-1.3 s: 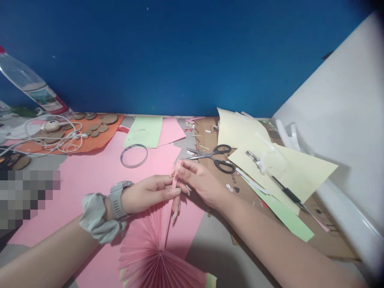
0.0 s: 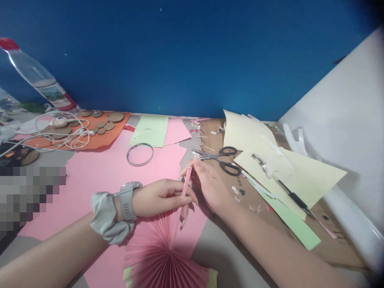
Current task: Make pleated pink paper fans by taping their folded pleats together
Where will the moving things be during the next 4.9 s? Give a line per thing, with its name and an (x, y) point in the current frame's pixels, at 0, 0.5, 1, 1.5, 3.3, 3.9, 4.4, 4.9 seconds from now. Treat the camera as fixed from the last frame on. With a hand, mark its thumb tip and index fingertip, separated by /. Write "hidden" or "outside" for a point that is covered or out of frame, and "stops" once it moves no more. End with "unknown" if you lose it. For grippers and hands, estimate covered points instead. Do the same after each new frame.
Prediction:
pleated pink paper fan: (170, 252) (169, 249) (168, 251) (169, 250) (178, 208) (171, 245) (167, 218) (167, 218)
left hand: (193, 197)/(199, 208) (193, 198)/(202, 206) (193, 196)/(200, 205) (184, 176)/(196, 203) (118, 219)/(124, 211) (138, 213)/(127, 220) (145, 159)/(141, 153) (140, 162)/(140, 167)
right hand: (195, 157)/(188, 178) (191, 159)/(194, 172) (191, 159)/(195, 173) (184, 169)/(190, 176) (178, 181)/(179, 185) (154, 221)/(152, 210) (196, 153)/(178, 156) (150, 243)/(160, 235)

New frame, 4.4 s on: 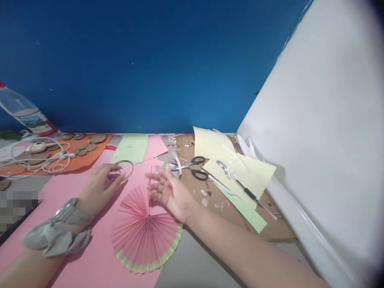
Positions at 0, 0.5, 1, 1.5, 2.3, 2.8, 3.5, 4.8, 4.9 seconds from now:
thin roll of tape: (121, 170) (120, 173) (145, 185) (143, 184) (123, 189) (123, 187) (127, 183) (123, 176) (123, 177)
left hand: (125, 174)/(122, 170) (121, 177)/(121, 183) (140, 206)/(148, 202) (138, 198)/(141, 200) (139, 199)/(137, 195) (137, 198)/(135, 194) (137, 198)/(140, 193) (132, 186)/(129, 192) (131, 185)/(129, 192)
right hand: (166, 165)/(153, 169) (125, 246)/(136, 241) (154, 177)/(152, 183) (151, 180)/(155, 181) (144, 198)/(134, 186) (144, 199)/(133, 188) (146, 195)/(146, 198) (149, 187)/(150, 191) (147, 191)/(150, 193)

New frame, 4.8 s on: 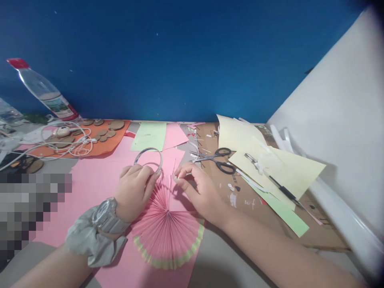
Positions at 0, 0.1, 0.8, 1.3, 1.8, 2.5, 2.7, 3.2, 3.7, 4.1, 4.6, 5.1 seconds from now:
thin roll of tape: (148, 164) (149, 165) (137, 158) (133, 156) (141, 160) (139, 156) (138, 157) (140, 157) (142, 154) (149, 156) (149, 161) (150, 162)
black-handled scissors: (214, 158) (214, 158) (214, 158) (214, 158) (214, 157) (250, 126) (215, 126) (186, 149) (183, 158) (176, 172) stops
left hand: (156, 175)/(152, 180) (155, 174)/(153, 181) (145, 174)/(149, 172) (143, 174)/(146, 173) (149, 177)/(151, 181) (148, 173)/(150, 178) (147, 171)/(148, 175) (148, 172)/(148, 176) (141, 169)/(147, 170) (147, 175)/(155, 169) (153, 177)/(158, 175) (151, 176)/(158, 178)
right hand: (178, 178)/(179, 182) (177, 181)/(179, 185) (159, 219)/(151, 207) (235, 173)/(225, 167) (231, 156)/(226, 156) (269, 132)/(262, 131) (224, 136)/(217, 131) (192, 163)/(191, 149) (188, 172)/(185, 159) (184, 180)/(181, 170) (186, 180)/(187, 175) (186, 180)/(189, 178)

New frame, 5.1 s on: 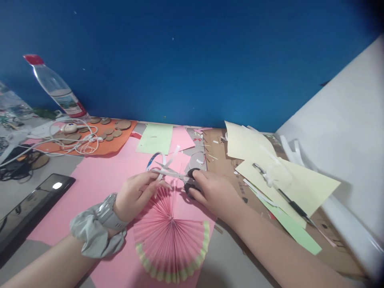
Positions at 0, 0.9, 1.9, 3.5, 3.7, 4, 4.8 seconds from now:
thin roll of tape: (157, 166) (157, 164) (157, 163) (139, 163) stops
black-handled scissors: (184, 178) (183, 178) (185, 175) (180, 188) (180, 183) (206, 162) (216, 156)
short white tape strip: hidden hidden hidden (153, 175) (151, 172) (133, 156) (169, 178)
left hand: (157, 181)/(164, 182) (158, 178)/(163, 182) (158, 179)/(162, 180) (134, 165)/(152, 175) (148, 167)/(151, 171) (125, 155)/(144, 163) (145, 175)/(169, 176)
right hand: (192, 187)/(195, 184) (192, 186)/(196, 185) (192, 185)/(192, 179) (187, 192)/(189, 181) (190, 186)/(190, 178) (215, 168)/(216, 165) (220, 161)/(215, 162)

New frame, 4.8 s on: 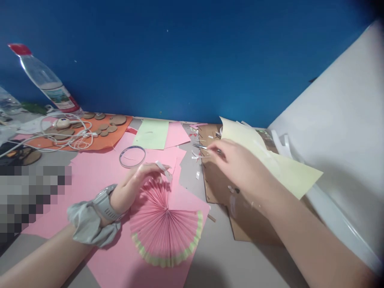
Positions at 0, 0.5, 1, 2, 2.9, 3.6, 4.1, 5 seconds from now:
pleated pink paper fan: (168, 213) (168, 213) (168, 213) (168, 213) (168, 213) (170, 214) (176, 213) (176, 211)
black-handled scissors: (210, 150) (218, 153) stops
short white tape strip: (164, 170) (168, 172) (169, 175) (169, 193) (168, 194) (178, 186) (178, 191) (176, 193)
left hand: (140, 167)/(164, 169) (146, 180)/(176, 173) (165, 184)/(174, 184) (160, 177)/(157, 187) (164, 180)/(161, 191) (169, 208)/(176, 175) (177, 214)/(178, 174) (177, 213)/(179, 174)
right hand: (213, 154)/(209, 155) (177, 173)/(179, 176) (176, 178)/(184, 184) (174, 184)/(176, 190) (170, 193)/(180, 203) (178, 179)/(183, 192) (179, 188)/(191, 195) (178, 189)/(184, 201)

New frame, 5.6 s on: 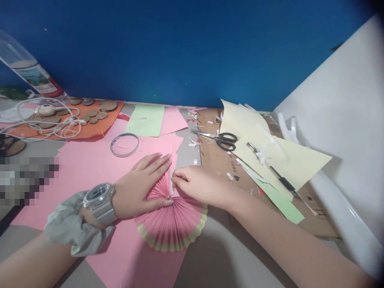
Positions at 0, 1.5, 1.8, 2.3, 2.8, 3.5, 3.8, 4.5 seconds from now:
short white tape strip: (171, 182) (170, 165) (167, 165) (168, 165) (171, 165) (175, 177) stops
left hand: (173, 202)/(174, 162) (164, 177)/(162, 186) (165, 178)/(163, 185) (167, 183)/(168, 186) (169, 184)/(170, 185) (172, 207)/(177, 162) (174, 205)/(176, 162) (176, 205)/(173, 159)
right hand: (175, 177)/(181, 189) (175, 153)/(178, 161) (170, 162)/(173, 166) (168, 166)/(174, 169) (169, 166)/(175, 170) (177, 176)/(182, 182) (177, 177)/(182, 183) (179, 179)/(181, 183)

